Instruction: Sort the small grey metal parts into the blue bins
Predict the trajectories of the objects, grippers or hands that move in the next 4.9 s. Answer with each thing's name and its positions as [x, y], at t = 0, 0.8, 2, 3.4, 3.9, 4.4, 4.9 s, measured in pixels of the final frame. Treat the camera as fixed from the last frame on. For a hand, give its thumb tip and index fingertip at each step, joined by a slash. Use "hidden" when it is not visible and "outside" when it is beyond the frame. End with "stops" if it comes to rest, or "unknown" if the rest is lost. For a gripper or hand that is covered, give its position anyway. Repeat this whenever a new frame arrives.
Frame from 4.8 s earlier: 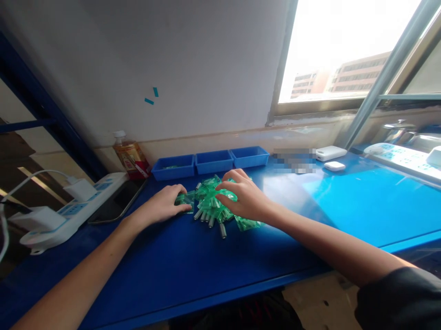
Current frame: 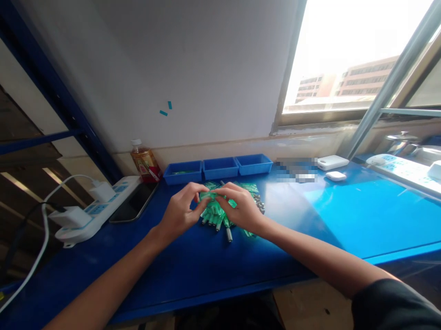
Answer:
small green plastic bag: [209, 195] [213, 186] [174, 170] hidden hidden hidden hidden
small green plastic bag: hidden hidden hidden [214, 206] [188, 146] [185, 172] hidden
small green plastic bag: hidden hidden [211, 215] [211, 225] [189, 201] [195, 198] [202, 192]
left hand: [207, 199]/[205, 188] [200, 187]/[202, 188] [193, 187]/[195, 175] [219, 206]/[219, 203] [184, 154]/[188, 148] [191, 207]/[189, 196] [195, 189]/[198, 188]
right hand: [220, 196]/[213, 193] [222, 195]/[221, 193] [224, 202]/[219, 194] [221, 214]/[220, 205] [219, 213]/[218, 199] [219, 215]/[218, 204] [216, 207]/[216, 205]

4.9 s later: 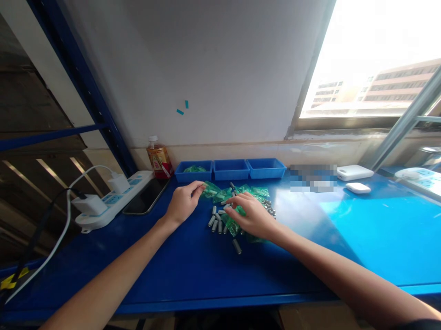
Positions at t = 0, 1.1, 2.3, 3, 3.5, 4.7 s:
small green plastic bag: [212, 192] [192, 168] hidden hidden hidden hidden
small green plastic bag: hidden [222, 195] [194, 167] hidden hidden hidden
small green plastic bag: hidden hidden [244, 193] [237, 193] [225, 186] [192, 168]
left hand: [206, 188]/[208, 188] [222, 200]/[222, 188] [230, 203]/[229, 194] [229, 193]/[230, 203] [219, 185]/[218, 186] [233, 231]/[239, 217]
right hand: [226, 209]/[226, 207] [232, 206]/[228, 199] [246, 199]/[247, 196] [243, 194]/[239, 193] [235, 197]/[236, 186] [228, 186]/[226, 179]

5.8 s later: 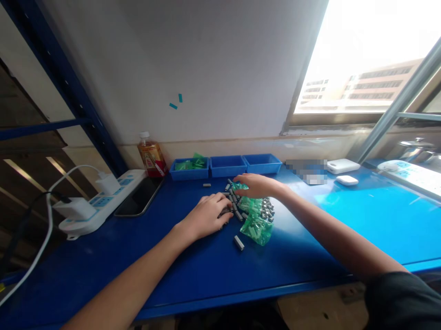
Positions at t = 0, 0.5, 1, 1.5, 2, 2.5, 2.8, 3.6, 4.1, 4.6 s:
small green plastic bag: [238, 188] [229, 191] [205, 162] [201, 163] hidden hidden hidden hidden hidden hidden
small green plastic bag: [250, 206] [250, 206] [250, 206] [231, 210] [228, 191] [183, 164] hidden hidden hidden hidden
small green plastic bag: [256, 229] [256, 229] [256, 229] [256, 229] [256, 229] [266, 246] [256, 223] [199, 163] hidden hidden
small green plastic bag: hidden [266, 188] [266, 188] [266, 188] [266, 188] [266, 188] [266, 188] [259, 187] [238, 193] [220, 165]
left hand: [233, 215]/[233, 210] [227, 198]/[224, 194] [197, 165]/[197, 163] [224, 200]/[221, 192] [223, 185]/[219, 185] [191, 183]/[186, 172] [209, 187]/[208, 184] [196, 172]/[192, 155] [225, 186]/[229, 193] [212, 167]/[211, 162]
right hand: [234, 192]/[232, 183] [234, 197]/[232, 192] [226, 198]/[225, 188] [238, 215]/[229, 199] [236, 201]/[230, 182] [266, 253]/[245, 227] [252, 217]/[247, 217] [257, 185]/[262, 178] [247, 194]/[239, 196] [237, 200]/[229, 196]

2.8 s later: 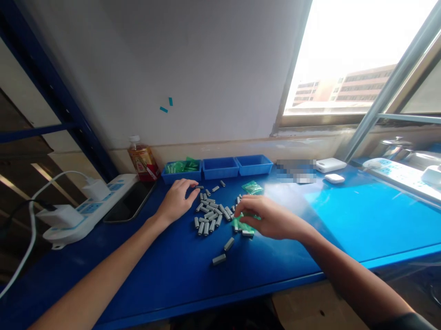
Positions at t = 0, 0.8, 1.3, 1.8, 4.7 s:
small green plastic bag: [245, 223] [190, 165] hidden hidden hidden
small green plastic bag: [252, 188] [251, 187] [228, 194] [210, 167] [184, 165]
left hand: [200, 189]/[199, 186] [187, 174]/[183, 158] [214, 188]/[219, 194] [202, 169]/[201, 165] [198, 195]/[196, 194]
right hand: [242, 217]/[236, 218] [249, 186]/[253, 178] [237, 195]/[229, 198] [226, 201]/[219, 198] [230, 208]/[224, 198]

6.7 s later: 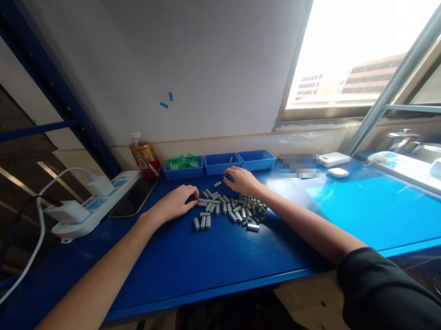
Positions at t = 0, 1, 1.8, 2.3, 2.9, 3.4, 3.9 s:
grey metal sleeve: [224, 178] [227, 139] hidden hidden hidden hidden hidden
grey metal sleeve: hidden hidden [205, 189] [222, 145] hidden hidden hidden
left hand: [198, 203]/[198, 202] [206, 200]/[208, 200] [204, 190]/[203, 191] [212, 206]/[211, 204] [201, 206]/[199, 207] [214, 202]/[217, 199] [198, 221]/[199, 216]
right hand: [225, 181]/[224, 175] [231, 146]/[225, 144] [210, 196]/[203, 187] [222, 151]/[220, 147] [222, 205]/[224, 201] [220, 209]/[215, 206] [222, 186]/[223, 168]

